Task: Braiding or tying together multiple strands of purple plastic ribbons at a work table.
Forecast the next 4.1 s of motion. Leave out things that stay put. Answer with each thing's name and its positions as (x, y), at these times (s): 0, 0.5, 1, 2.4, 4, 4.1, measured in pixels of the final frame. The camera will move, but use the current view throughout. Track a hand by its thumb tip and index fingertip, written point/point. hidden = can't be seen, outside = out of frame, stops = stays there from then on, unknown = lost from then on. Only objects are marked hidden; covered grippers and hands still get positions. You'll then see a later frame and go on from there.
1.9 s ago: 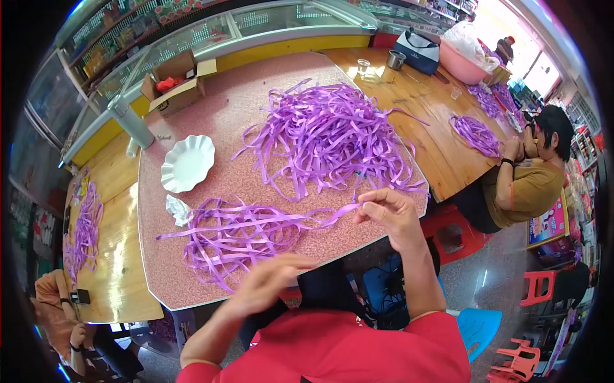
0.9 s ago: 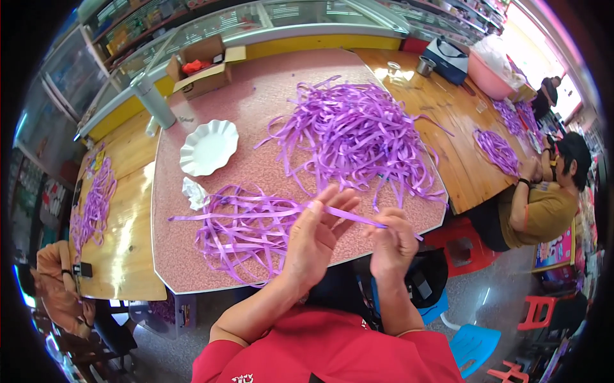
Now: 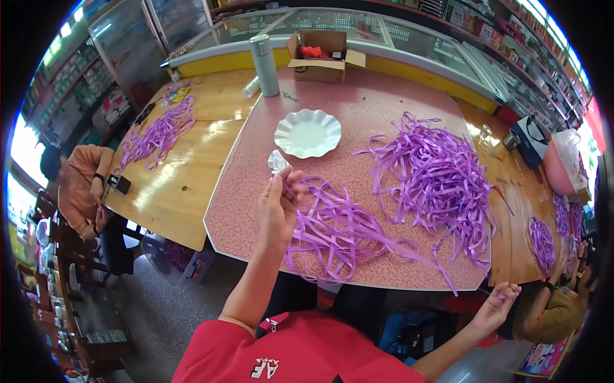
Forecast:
purple ribbon with bead: (395, 249) (385, 279) (380, 279) (381, 289) (388, 284) (387, 284)
left hand: (272, 176)/(287, 167) (384, 254)/(394, 240) (384, 258)/(390, 247) (387, 257)/(391, 249) (383, 262)/(386, 254) (383, 263)/(386, 256)
right hand: (516, 298)/(519, 285) (404, 255)/(404, 241) (394, 256)/(395, 249) (400, 254)/(400, 244) (399, 259)/(399, 254) (397, 260)/(397, 256)

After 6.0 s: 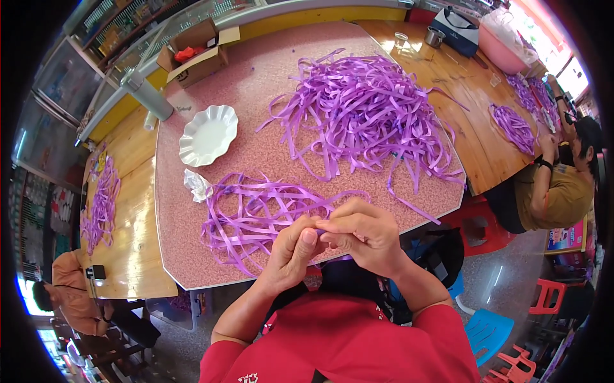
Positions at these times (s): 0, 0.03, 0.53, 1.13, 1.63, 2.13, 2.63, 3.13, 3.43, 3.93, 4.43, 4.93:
purple ribbon with bead: (321, 233) (321, 232) (323, 213) hidden hidden hidden hidden hidden hidden hidden hidden hidden
purple ribbon with bead: (395, 195) (395, 195) (395, 195) (400, 182) (388, 181) (373, 184) (369, 190) (341, 173) (370, 193) (377, 196) (379, 186) (385, 185)
large heap of purple ribbons: (363, 109) (363, 109) (363, 109) (363, 109) (363, 109) (363, 109) (356, 105) (352, 95) (359, 99) stops
left hand: (314, 231)/(324, 233) (314, 232)/(325, 235) (279, 215)/(291, 216) (295, 218)/(290, 193) (341, 240)/(351, 231) (344, 237)/(353, 233) (319, 267)/(331, 266) (267, 284)/(276, 286) (318, 259)/(320, 256) (299, 244)/(300, 256) (280, 197)/(278, 196) (235, 159)/(220, 150)
right hand: (327, 235)/(323, 226) (327, 236)/(323, 225) (362, 213)/(360, 203) (389, 204)/(392, 203) (386, 200)/(379, 200) (369, 209)/(362, 208) (419, 116)/(409, 113) (400, 79)/(400, 78) (380, 128)/(379, 112) (322, 255)/(321, 247) (313, 213)/(314, 211) (319, 205)/(319, 199)

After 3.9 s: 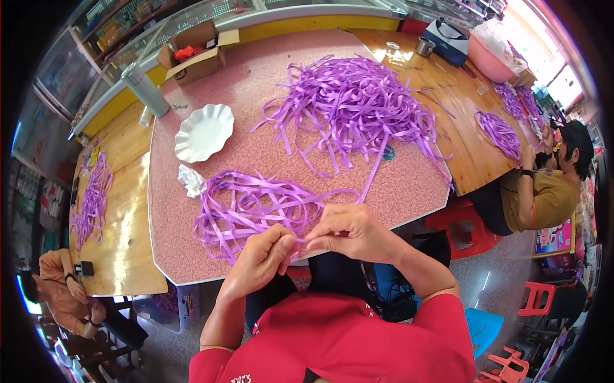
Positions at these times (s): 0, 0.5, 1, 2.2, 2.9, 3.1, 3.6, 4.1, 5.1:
purple ribbon with bead: (366, 191) (366, 183) (372, 182) (374, 192) (379, 181) (385, 177) (376, 198) (373, 198) (368, 190)
left hand: (292, 237)/(293, 249) (273, 193)/(271, 192) (229, 158)/(215, 149) (299, 204)/(302, 212) (304, 208)/(306, 214) (306, 223)/(302, 223) (293, 214)/(289, 213) (298, 214)/(293, 211) (301, 221)/(297, 205)
right hand: (314, 247)/(313, 239) (305, 208)/(306, 207) (311, 200)/(311, 194) (309, 211)/(307, 203) (323, 211)/(318, 204) (321, 209)/(315, 202) (305, 212)/(304, 206) (308, 209)/(309, 209) (309, 219)/(305, 216)

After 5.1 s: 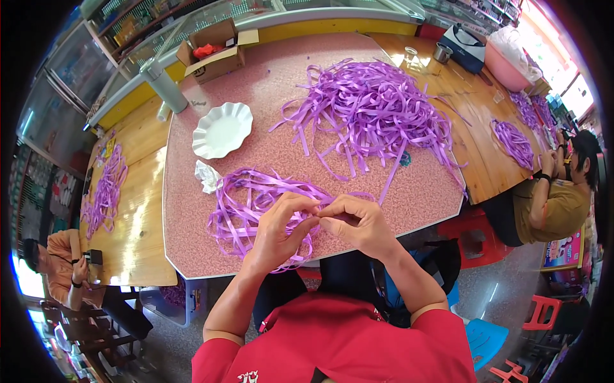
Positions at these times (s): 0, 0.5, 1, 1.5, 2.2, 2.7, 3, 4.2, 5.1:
purple ribbon with bead: (384, 193) (395, 181) (395, 186) (397, 182) (387, 194) (379, 194) (385, 200) (387, 192) (381, 190)
left hand: (316, 222)/(314, 205) (299, 210)/(300, 216) (311, 198)/(316, 228) (316, 216)/(314, 218) (320, 227)/(325, 219) (322, 224)/(316, 217) (313, 208)/(313, 205) (319, 215)/(305, 188) (323, 214)/(323, 213)
right hand: (324, 220)/(321, 217) (348, 204)/(346, 203) (344, 211)/(344, 209) (349, 205)/(346, 200) (332, 212)/(332, 216) (330, 215)/(328, 212) (326, 219)/(327, 214) (329, 213)/(326, 210) (335, 207)/(330, 207)

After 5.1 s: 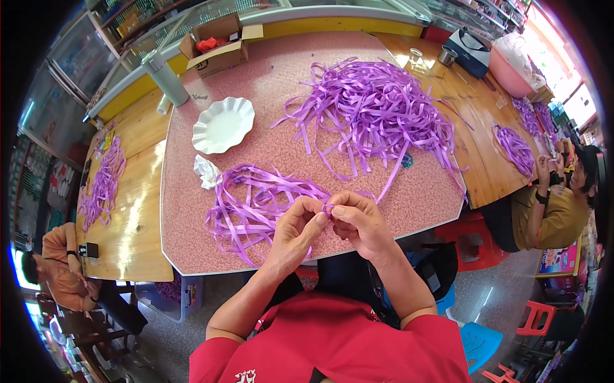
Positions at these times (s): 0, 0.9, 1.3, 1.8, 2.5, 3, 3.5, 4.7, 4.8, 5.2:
left hand: (324, 214)/(324, 213) (321, 221)/(319, 214) (317, 212)/(314, 203) (318, 215)/(307, 189) (314, 214)/(307, 181) (315, 215)/(313, 204) (321, 218)/(316, 206) (322, 219)/(317, 214) stops
right hand: (336, 208)/(332, 207) (333, 209)/(327, 207) (329, 217)/(328, 212) (330, 213)/(327, 205) (328, 215)/(326, 210) (331, 209)/(325, 214) (332, 209)/(326, 213) (333, 221)/(331, 215) stops

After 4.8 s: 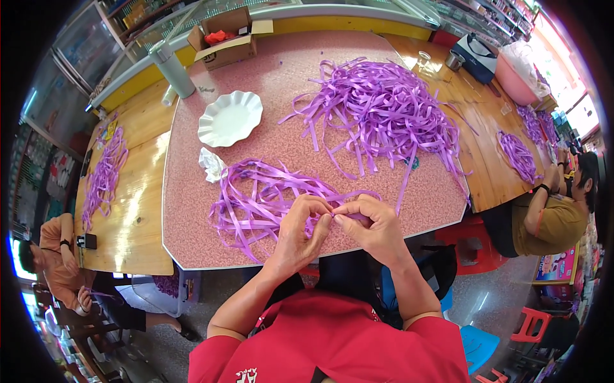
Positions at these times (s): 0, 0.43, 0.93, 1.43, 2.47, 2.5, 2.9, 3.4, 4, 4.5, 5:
purple ribbon with bead: (400, 199) (400, 198) (407, 206) (408, 206) (397, 214) (395, 213) (384, 224) (398, 193) (394, 216) (378, 218) (365, 222)
left hand: (329, 217)/(325, 211) (327, 218)/(326, 215) (330, 217)/(329, 219) (338, 223)/(332, 202) (310, 260)/(313, 259) (309, 249)/(321, 252) (353, 223)/(357, 220) (322, 180)/(324, 175) (331, 210)/(340, 203) (315, 207)/(317, 198) (279, 218)/(281, 222)
right hand: (341, 220)/(340, 213) (340, 219)/(338, 211) (341, 224)/(339, 214) (348, 223)/(347, 217) (330, 272)/(330, 269) (329, 275)/(328, 273) (499, 246)/(473, 252) (501, 200)/(492, 198) (372, 143)/(369, 134) (346, 166)/(346, 141) (350, 210)/(348, 212)

